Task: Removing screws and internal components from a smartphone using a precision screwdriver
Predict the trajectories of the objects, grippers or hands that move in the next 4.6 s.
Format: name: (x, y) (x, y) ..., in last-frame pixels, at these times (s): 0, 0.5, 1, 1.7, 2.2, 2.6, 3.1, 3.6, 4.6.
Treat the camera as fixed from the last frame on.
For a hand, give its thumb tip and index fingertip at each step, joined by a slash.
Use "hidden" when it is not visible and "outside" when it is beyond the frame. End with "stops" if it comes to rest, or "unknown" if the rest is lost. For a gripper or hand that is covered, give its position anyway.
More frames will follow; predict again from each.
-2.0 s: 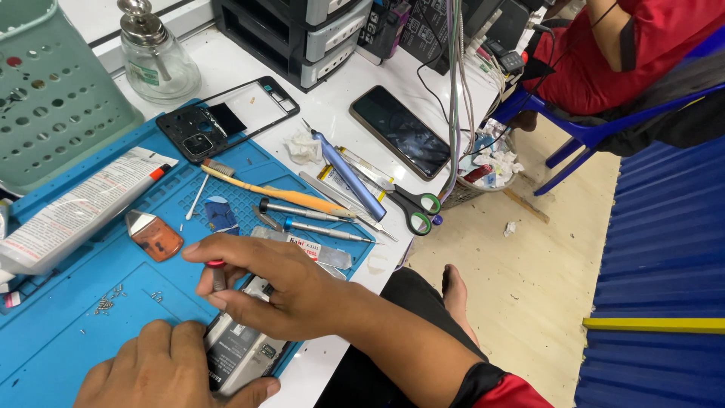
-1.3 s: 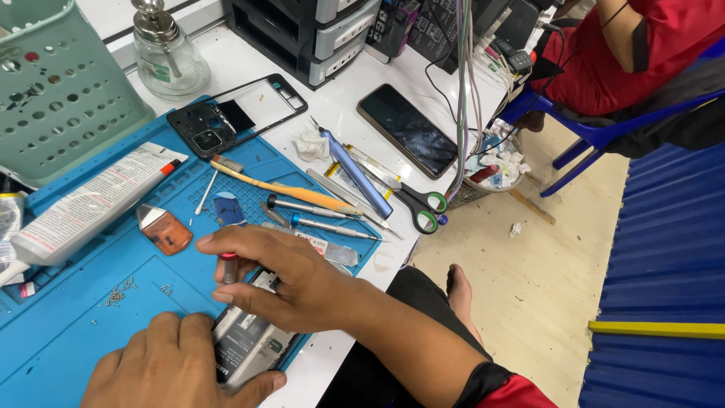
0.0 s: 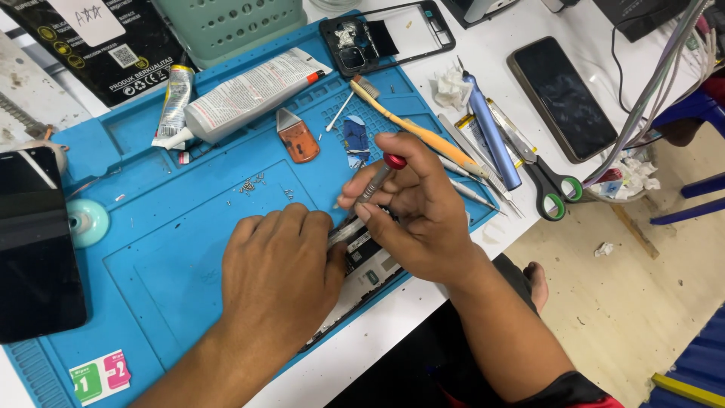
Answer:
precision screwdriver with red cap: (369, 190) (401, 167) (401, 169) (430, 165) (458, 197) (457, 184) (447, 143) (432, 196) (416, 244)
left hand: (341, 243)/(321, 244) (281, 200)/(284, 198) (275, 197)/(286, 186) (297, 194)/(300, 181) (335, 204)/(332, 187) (367, 208)/(363, 191) (342, 239)/(330, 224) (321, 239)/(311, 251) (328, 232)/(310, 246)
right hand: (359, 211)/(379, 141) (387, 182)/(436, 119) (383, 183)/(431, 120) (422, 174)/(472, 110) (457, 197)/(483, 141) (456, 184)/(480, 127) (442, 147)/(479, 72) (418, 213)/(456, 142) (407, 256)/(450, 207)

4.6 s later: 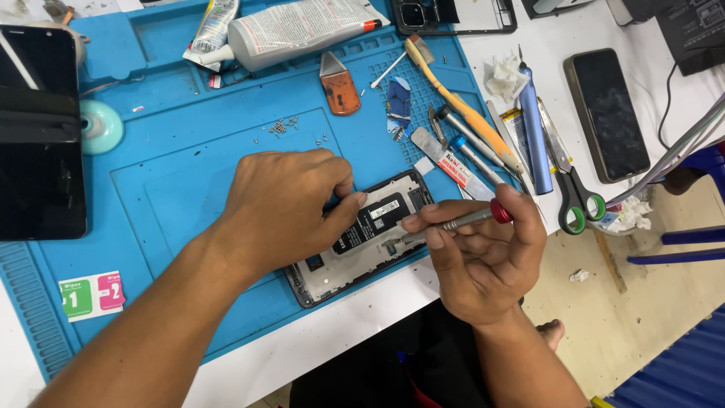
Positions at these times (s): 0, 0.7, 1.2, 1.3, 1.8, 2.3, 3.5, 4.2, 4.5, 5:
precision screwdriver with red cap: (453, 223) (434, 240) hidden hidden hidden (421, 233) hidden hidden (428, 256) (429, 254)
left hand: (355, 195)/(333, 206) (357, 195)/(334, 204) (347, 199)/(328, 207) (347, 200)/(327, 208) (341, 200)/(325, 206) stops
right hand: (437, 234)/(503, 191) (409, 249)/(474, 221) (396, 245)/(400, 245) (394, 253)/(394, 255) (391, 243)/(391, 214) (397, 243)/(415, 207) (385, 243)/(426, 217) (386, 243)/(425, 220) (385, 243)/(428, 218) (388, 243)/(432, 218)

